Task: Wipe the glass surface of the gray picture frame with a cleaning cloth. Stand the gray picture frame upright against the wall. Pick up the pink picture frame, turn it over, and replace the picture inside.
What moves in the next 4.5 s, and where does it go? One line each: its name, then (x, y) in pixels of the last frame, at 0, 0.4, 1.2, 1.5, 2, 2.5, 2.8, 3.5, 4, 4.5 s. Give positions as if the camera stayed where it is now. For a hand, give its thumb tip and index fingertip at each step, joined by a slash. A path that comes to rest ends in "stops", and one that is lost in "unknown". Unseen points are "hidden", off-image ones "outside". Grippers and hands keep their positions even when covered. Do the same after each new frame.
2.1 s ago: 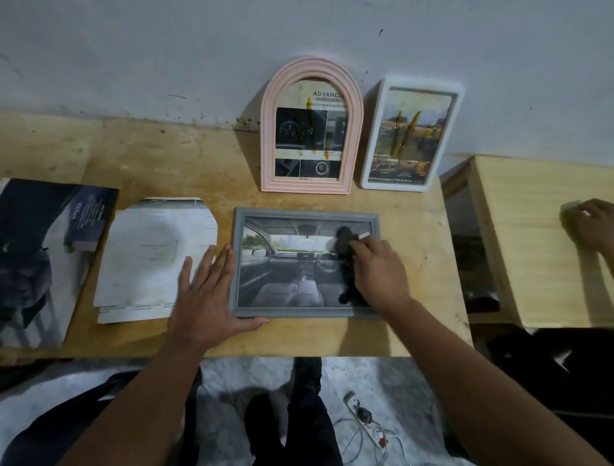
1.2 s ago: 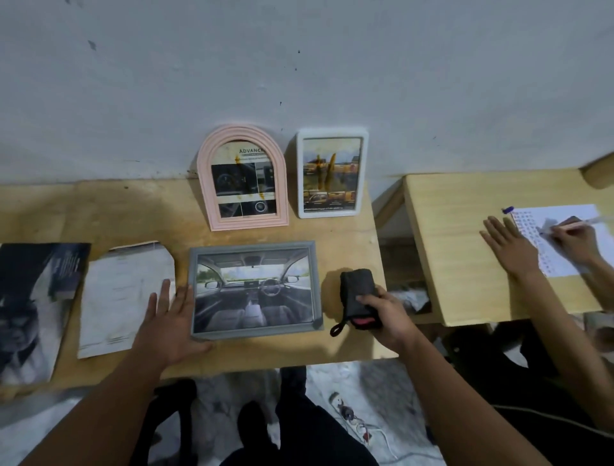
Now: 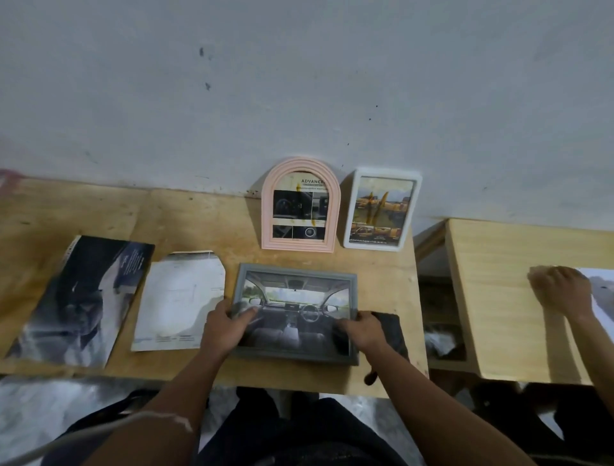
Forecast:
gray rectangular picture frame: (296, 313) (251, 290) (184, 185) stops
pink arched picture frame: (300, 206) (300, 206) (300, 206) (300, 206) (297, 204) (288, 228) (308, 247) (305, 315) (303, 318) (302, 321)
double-sided car brochure cutout: (300, 206) (300, 206) (300, 206) (300, 206) (297, 205) (288, 228) hidden hidden hidden hidden
left hand: (257, 306)/(239, 302) (192, 286)/(187, 284) (133, 187)/(126, 182) (150, 205)/(130, 194) (272, 219)/(256, 204) (258, 229)/(254, 229) (284, 264)/(283, 258) (293, 352)/(300, 342) (272, 317)/(260, 300) (253, 318)/(253, 308)
right hand: (338, 323)/(348, 325) (301, 306)/(311, 293) (215, 199)/(232, 187) (226, 208)/(234, 193) (306, 202)/(323, 193) (327, 243)/(327, 229) (367, 262)/(367, 251) (363, 302)/(359, 295) (340, 313)/(351, 299) (354, 289)/(349, 285)

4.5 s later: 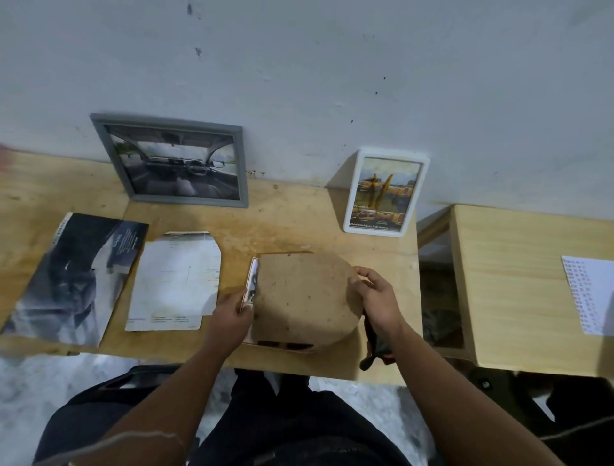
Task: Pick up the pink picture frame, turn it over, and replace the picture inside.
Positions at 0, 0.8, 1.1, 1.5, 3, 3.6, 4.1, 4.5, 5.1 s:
brown arched backing board: (307, 299) (298, 217) (291, 221) stops
double-sided car brochure cutout: hidden (288, 305) (287, 306) (288, 308) (69, 295) (68, 288) stops
white-backed pickup truck picture: (177, 279) (177, 279) (177, 279) (177, 279) (179, 283) (187, 270) (243, 280) (295, 309) (294, 312)
left hand: (248, 304)/(249, 293) (247, 317)/(244, 300) (251, 319)/(244, 299) (252, 325)/(248, 303) (62, 333)/(45, 319) (89, 318)/(81, 296) (202, 279)/(198, 263) (248, 303)/(239, 277) (249, 313)/(248, 290)
right hand: (354, 278)/(348, 273) (330, 235)/(333, 216) (305, 321)/(329, 284) (304, 331)/(334, 286) (139, 261)/(145, 234) (173, 269)/(202, 233) (249, 270)/(269, 271) (328, 320)/(334, 324) (325, 318)/(342, 319)

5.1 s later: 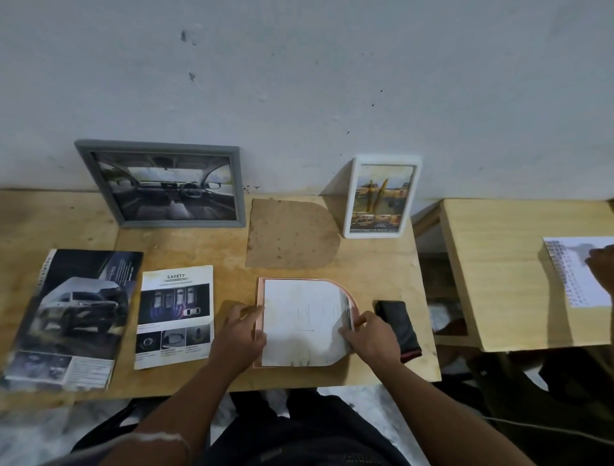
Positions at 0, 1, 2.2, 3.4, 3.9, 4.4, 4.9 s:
brown arched backing board: (292, 234) (291, 234) (313, 229) (334, 306) (336, 305) (310, 315) (312, 317)
left hand: (264, 332)/(259, 308) (275, 342)/(269, 305) (270, 358)/(262, 323) (269, 347)/(261, 310) (276, 352)/(270, 309) (259, 337)/(259, 311) (265, 343)/(259, 312)
right hand: (339, 326)/(355, 325) (309, 251)/(340, 238) (353, 240)/(363, 223) (382, 342)/(391, 320) (382, 337)/(390, 316) (357, 331)/(362, 311) (358, 338)/(367, 316)

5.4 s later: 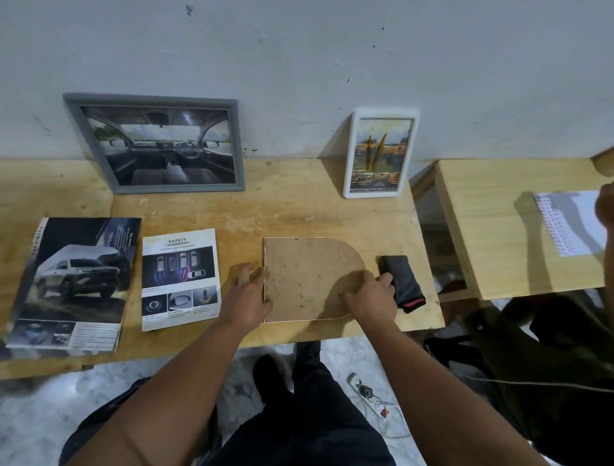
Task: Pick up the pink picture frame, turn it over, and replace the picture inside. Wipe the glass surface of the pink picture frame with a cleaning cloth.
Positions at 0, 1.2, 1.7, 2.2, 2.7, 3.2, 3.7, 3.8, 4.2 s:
black cleaning cloth: (402, 282) (402, 282) (402, 282) (402, 282) (402, 282) (434, 271) (430, 230) (407, 229) (312, 182)
pink arched picture frame: (315, 280) (315, 280) (315, 280) (313, 279) (325, 225) (297, 234) (293, 236) stops
brown arched backing board: (315, 279) (310, 275) (310, 275) (312, 279) (320, 218) hidden hidden hidden hidden
left hand: (272, 303)/(262, 268) (283, 301)/(278, 241) (274, 308)/(270, 273) (299, 308)/(281, 273) (303, 248)/(297, 237) (277, 247)/(269, 249) (276, 259)/(256, 243) (277, 260)/(256, 242) (289, 275)/(256, 240)
right hand: (346, 293)/(366, 277) (323, 301)/(328, 244) (349, 302)/(350, 270) (355, 279)/(367, 263) (383, 199)/(374, 207) (391, 277)/(411, 270) (391, 245)/(376, 248) (377, 248)/(363, 251) (306, 201)/(302, 208)

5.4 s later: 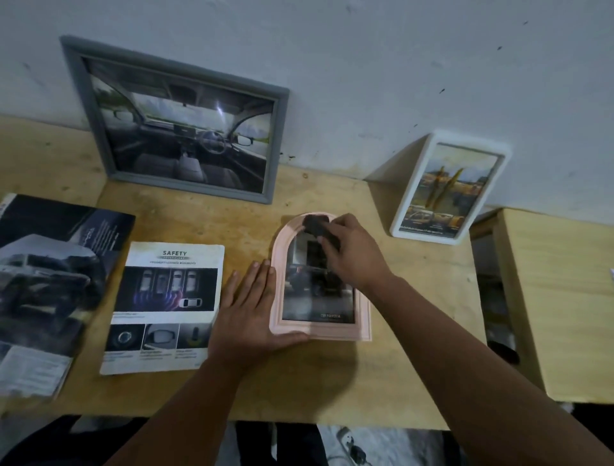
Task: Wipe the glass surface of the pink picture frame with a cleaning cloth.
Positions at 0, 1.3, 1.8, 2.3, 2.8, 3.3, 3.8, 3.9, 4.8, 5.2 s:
black cleaning cloth: (323, 233) (331, 241) (341, 249) (340, 287) (340, 312) (312, 306) (319, 310) (299, 308) (315, 238) (306, 308)
right hand: (322, 240)/(320, 229) (335, 250)/(334, 240) (349, 256)/(344, 243) (348, 291)/(342, 280) (343, 327)/(335, 319) (314, 327)/(314, 320) (324, 328)/(323, 321) (303, 324)/(301, 319) (319, 249)/(317, 245) (316, 313)/(305, 308)

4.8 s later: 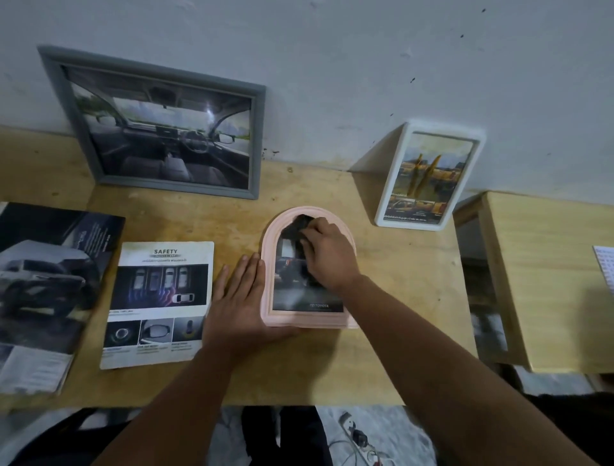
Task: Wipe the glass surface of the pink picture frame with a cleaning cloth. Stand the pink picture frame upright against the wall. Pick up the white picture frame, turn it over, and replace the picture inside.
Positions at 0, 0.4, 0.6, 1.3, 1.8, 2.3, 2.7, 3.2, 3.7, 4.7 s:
black cleaning cloth: (300, 231) (290, 297) (348, 292) (403, 312) (406, 325) stops
pink arched picture frame: (309, 269) (309, 269) (309, 269) (311, 269) (312, 267) (326, 165) stops
white-backed pickup truck picture: (307, 268) (307, 268) (307, 268) (310, 267) (312, 265) (326, 166) stops
white rectangular picture frame: (428, 177) (428, 177) (428, 177) (428, 177) (428, 177) (428, 177) (428, 177) (430, 177) (447, 219) (305, 300)
left hand: (299, 327)/(260, 263) (296, 328)/(260, 266) (290, 328)/(257, 257) (294, 298)/(260, 268) (297, 251)/(290, 263) (307, 172)/(282, 160) (346, 208)/(342, 193) (435, 200)/(386, 173) (420, 213)/(419, 216) (305, 345)/(310, 323)
right hand: (304, 241)/(303, 238) (302, 302)/(292, 297) (371, 286)/(355, 286) (404, 319)/(442, 291) (344, 268)/(344, 267) (353, 184)/(361, 175) (405, 201)/(415, 184) (468, 174)/(478, 176) (486, 207)/(459, 218) (402, 290)/(395, 282)

